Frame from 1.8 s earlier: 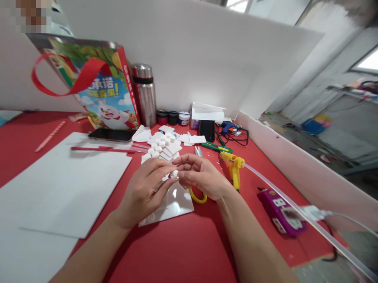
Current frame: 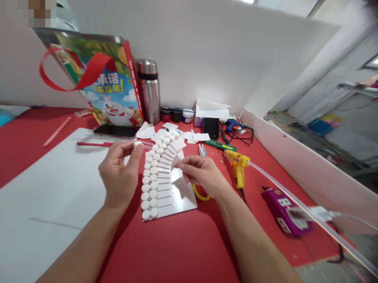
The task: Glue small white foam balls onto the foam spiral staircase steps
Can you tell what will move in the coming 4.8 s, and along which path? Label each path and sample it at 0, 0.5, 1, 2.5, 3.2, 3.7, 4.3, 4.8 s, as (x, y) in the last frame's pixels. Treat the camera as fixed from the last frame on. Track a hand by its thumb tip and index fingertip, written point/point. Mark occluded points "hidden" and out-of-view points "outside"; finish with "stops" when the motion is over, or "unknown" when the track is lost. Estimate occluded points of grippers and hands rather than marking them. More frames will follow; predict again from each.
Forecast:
small white foam disc: (138, 145) (170, 163) (178, 171) (183, 156) (184, 156) (184, 156) (187, 157) (182, 160)
left hand: (140, 146)/(138, 145) (169, 167)/(169, 161) (177, 175)/(178, 170) (173, 142)/(168, 139) (175, 137)/(168, 137) (157, 131)/(155, 140) (145, 140)/(156, 146) (139, 140)/(149, 145)
right hand: (179, 165)/(177, 168) (183, 155)/(183, 167) (178, 167)/(182, 176) (185, 153)/(183, 157) (185, 152)/(183, 158) (186, 152)/(184, 158) (190, 153)/(189, 158) (184, 156)/(183, 162)

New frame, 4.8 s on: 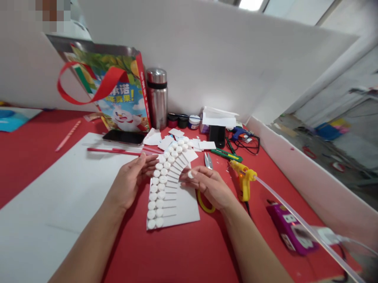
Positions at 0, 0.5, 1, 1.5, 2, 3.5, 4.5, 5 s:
small white foam disc: (190, 175) (195, 170) (185, 186) (187, 190) (178, 177) (207, 225) (155, 161) (203, 204)
white foam spiral staircase model: (172, 183) (167, 173) stops
yellow hot glue gun: (244, 175) (244, 175) (244, 175) (244, 175) (244, 175) (245, 176) (215, 179) (214, 176)
left hand: (148, 154)/(157, 156) (147, 155)/(154, 151) (184, 193)/(192, 178) (184, 193)/(192, 185) (178, 179)/(180, 173) (206, 227)/(209, 231) (155, 162)/(159, 162) (204, 207)/(205, 209)
right hand: (192, 171)/(191, 175) (196, 169)/(194, 172) (184, 188)/(185, 183) (200, 168)/(204, 175) (200, 167)/(204, 174) (237, 182)/(240, 188) (205, 183)/(204, 193) (205, 181)/(202, 188)

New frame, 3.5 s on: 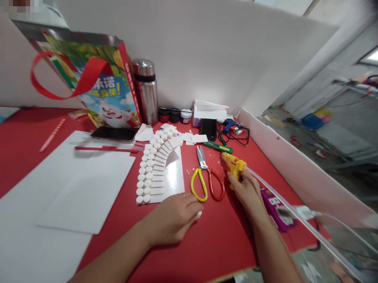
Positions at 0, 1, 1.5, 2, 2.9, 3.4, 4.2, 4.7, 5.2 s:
small white foam disc: (200, 213) (146, 155) (196, 194) (197, 191) (188, 179) (200, 193) (189, 179) (193, 185) (192, 188)
yellow hot glue gun: (234, 165) (204, 169) (205, 167) (209, 167) (217, 167) (218, 170) (219, 173) (219, 171) (218, 170)
left hand: (199, 215)/(201, 218) (145, 156)/(150, 157) (197, 197)/(198, 198) (198, 193)/(200, 195) (193, 180)/(190, 180) (203, 194)/(200, 194) (191, 182)/(189, 178) (197, 189)/(198, 182) (194, 190)/(195, 186)
right hand: (228, 171)/(231, 177) (197, 174)/(196, 183) (197, 172)/(195, 179) (200, 170)/(197, 179) (211, 170)/(210, 181) unknown

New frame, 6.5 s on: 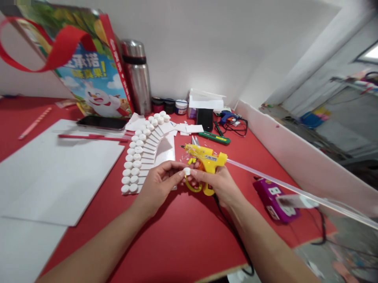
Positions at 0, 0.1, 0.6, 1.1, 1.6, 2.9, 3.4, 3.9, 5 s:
small white foam disc: (187, 171) (187, 172) (188, 170) (183, 171) (185, 173) (193, 180) (186, 171) (180, 166) (177, 162)
yellow hot glue gun: (207, 158) (207, 158) (208, 158) (209, 158) (204, 160) (233, 160) (222, 155) (214, 152) (213, 175)
left hand: (187, 171)/(187, 169) (188, 171)/(188, 169) (190, 175)/(190, 167) (186, 174)/(186, 169) (187, 177)/(190, 168) (198, 179)/(195, 179) (188, 172)/(186, 171) (182, 166)/(180, 166) (180, 163)/(179, 161)
right hand: (191, 170)/(194, 170) (191, 171)/(194, 171) (191, 171)/(194, 171) (191, 170)/(196, 168) (187, 172)/(192, 170) (213, 163)/(216, 168) unknown

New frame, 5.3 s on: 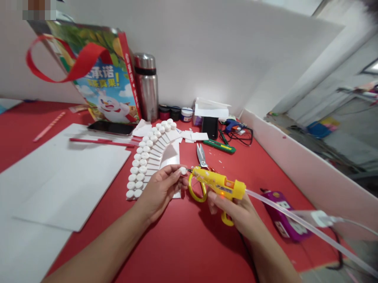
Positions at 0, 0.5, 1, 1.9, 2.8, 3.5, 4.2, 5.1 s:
right hand: (208, 192)/(211, 203) (206, 190)/(208, 202) (206, 190)/(208, 202) (205, 194)/(211, 212) (204, 196)/(209, 213) (205, 194)/(213, 215) stops

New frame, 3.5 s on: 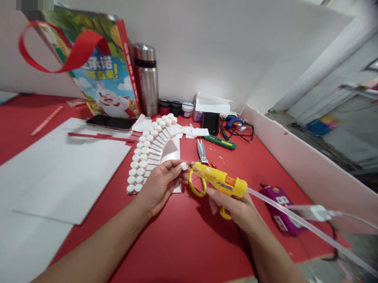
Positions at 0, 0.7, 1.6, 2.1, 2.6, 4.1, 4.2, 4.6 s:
yellow hot glue gun: (221, 182) (221, 181) (222, 182) (222, 182) (223, 184) (246, 164) stops
right hand: (206, 188)/(213, 209) (206, 187)/(213, 207) (207, 188)/(215, 208) (207, 189)/(216, 210) (208, 190)/(212, 206) (241, 186)/(247, 175) (243, 188)/(248, 176) (245, 190)/(252, 178)

